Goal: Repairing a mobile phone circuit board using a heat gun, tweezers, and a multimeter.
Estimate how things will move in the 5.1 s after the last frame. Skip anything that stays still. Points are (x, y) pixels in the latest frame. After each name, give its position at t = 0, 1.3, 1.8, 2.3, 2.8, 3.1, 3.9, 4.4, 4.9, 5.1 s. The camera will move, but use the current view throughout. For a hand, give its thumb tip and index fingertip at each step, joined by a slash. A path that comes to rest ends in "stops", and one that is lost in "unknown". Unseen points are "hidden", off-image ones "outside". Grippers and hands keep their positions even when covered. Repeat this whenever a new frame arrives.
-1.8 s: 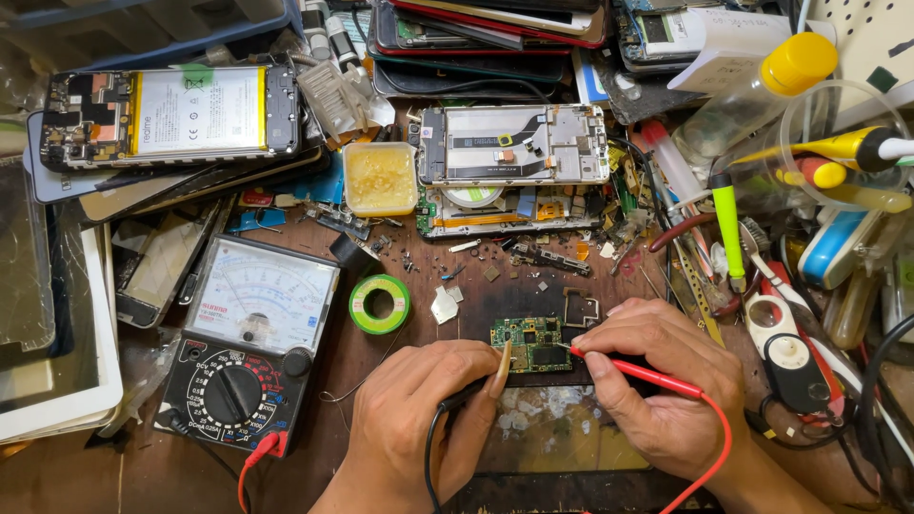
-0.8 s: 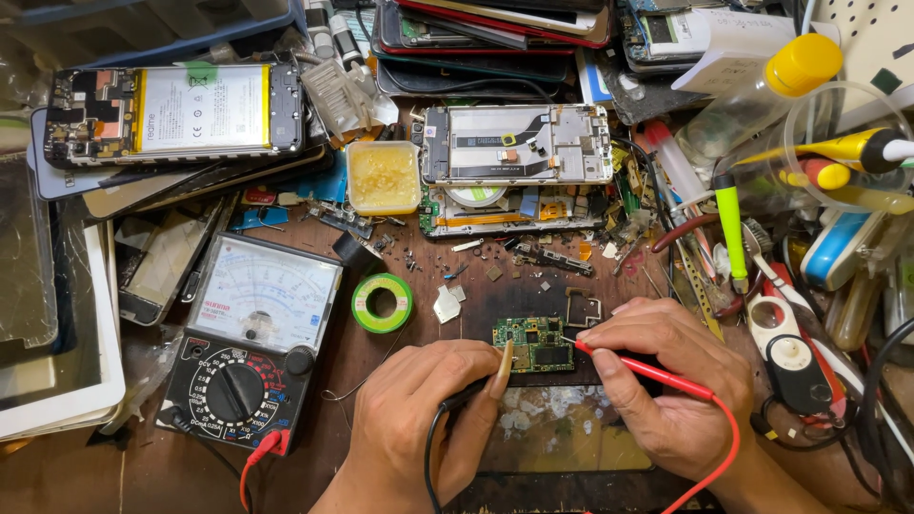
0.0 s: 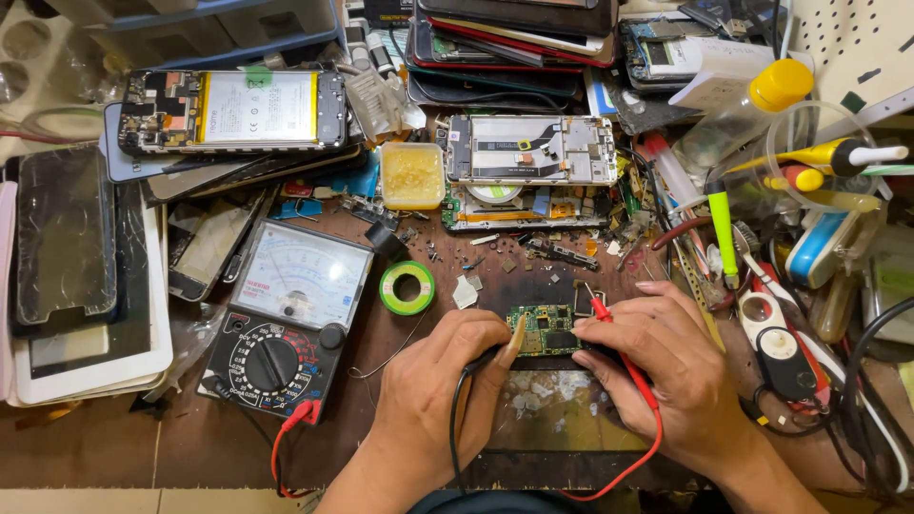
red multimeter probe: (623, 353) (665, 340) (626, 349) (617, 337) (668, 341) (640, 336) stops
left hand: (506, 346)/(506, 341) (501, 349)/(499, 347) (514, 345)/(513, 345) (505, 337)/(505, 332) (502, 332)/(504, 330) stops
right hand: (579, 352)/(581, 331) (619, 347)/(617, 317) (589, 347)/(589, 324) (579, 334)/(579, 304) (655, 345)/(605, 292) (612, 326)/(597, 293) (605, 322)/(587, 312) (603, 325)/(586, 319) (610, 317)/(593, 316) (613, 317)/(594, 319)

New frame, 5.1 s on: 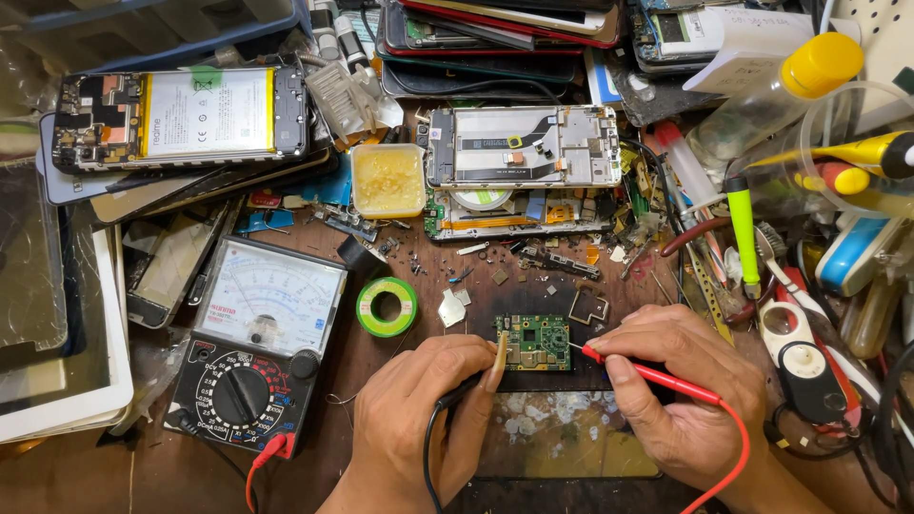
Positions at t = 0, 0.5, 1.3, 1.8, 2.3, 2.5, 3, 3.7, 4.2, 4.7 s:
red multimeter probe: (650, 374) (638, 377) (623, 355) (630, 363) (632, 366) (632, 366) (628, 364) (640, 430) stops
black and white folding magnifier: (803, 361) (803, 361) (803, 361) (803, 361) (803, 361) (803, 361) (803, 361) (803, 361) (806, 362) (670, 392)
left hand: (490, 366)/(491, 366) (492, 363)/(492, 365) (492, 364)/(496, 363) (489, 368)/(493, 361) (487, 371)/(491, 365) (486, 371)/(491, 364) (490, 371)/(493, 367) (491, 384)/(492, 381) (496, 389)/(497, 384) (502, 376)/(501, 375)
right hand: (616, 351)/(595, 351) (604, 363)/(585, 348) (565, 372)/(577, 322) (568, 379)/(584, 329) (567, 382)/(584, 331) (569, 383)/(586, 332) (573, 381)/(586, 331) (743, 377)/(746, 343) (785, 390)/(834, 346) (672, 422)/(699, 354)

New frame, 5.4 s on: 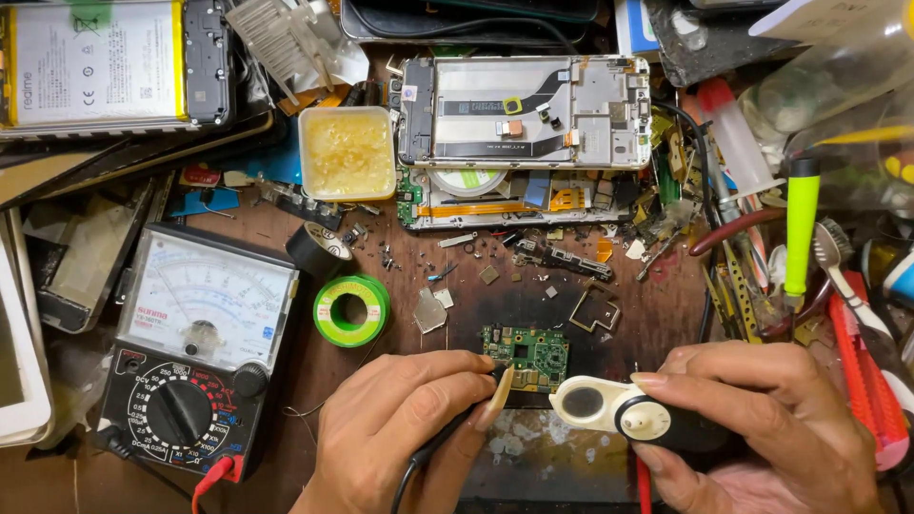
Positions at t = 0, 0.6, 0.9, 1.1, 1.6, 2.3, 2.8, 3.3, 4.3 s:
black multimeter probe: (444, 433) (443, 434) (444, 435) (444, 433) (445, 433) (445, 435) (415, 451) (421, 290) (421, 290)
black and white folding magnifier: (643, 417) (646, 425) (652, 428) (656, 432) (663, 439) (680, 456) (673, 444) (731, 470) (711, 452)
left hand: (493, 402)/(492, 387) (494, 402)/(490, 390) (495, 403)/(490, 388) (493, 404)/(490, 388) (492, 402)/(490, 387) (493, 403)/(491, 388) (455, 399)/(468, 380) (507, 418)/(492, 337) (506, 387)/(488, 321)
right hand: (645, 440)/(660, 371) (647, 445)/(664, 375) (651, 448)/(669, 377) (651, 455)/(672, 382) (661, 468)/(681, 384) (674, 491)/(692, 399) (671, 464)/(694, 383) (701, 441)/(732, 365) (685, 440)/(714, 358)

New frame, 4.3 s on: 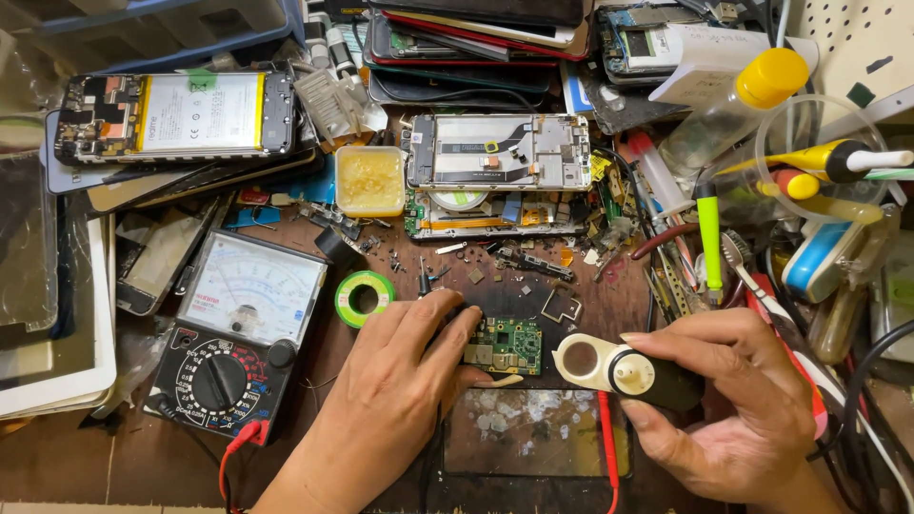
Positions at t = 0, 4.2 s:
left hand: (492, 370)/(477, 312) (492, 391)/(472, 337)
right hand: (632, 400)/(648, 334) (733, 453)/(661, 410)

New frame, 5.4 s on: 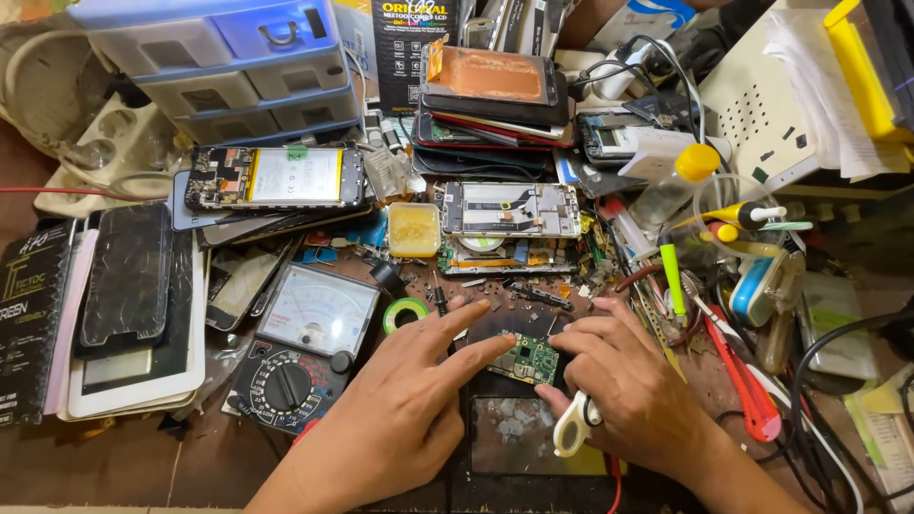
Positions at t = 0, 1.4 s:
small green circuit board: (524, 358) (522, 253)
black and white folding magnifier: (576, 421) (622, 318)
left hand: (447, 405)/(512, 342) (460, 235)/(542, 224)
right hand: (539, 385)/(572, 379) (551, 287)/(603, 275)

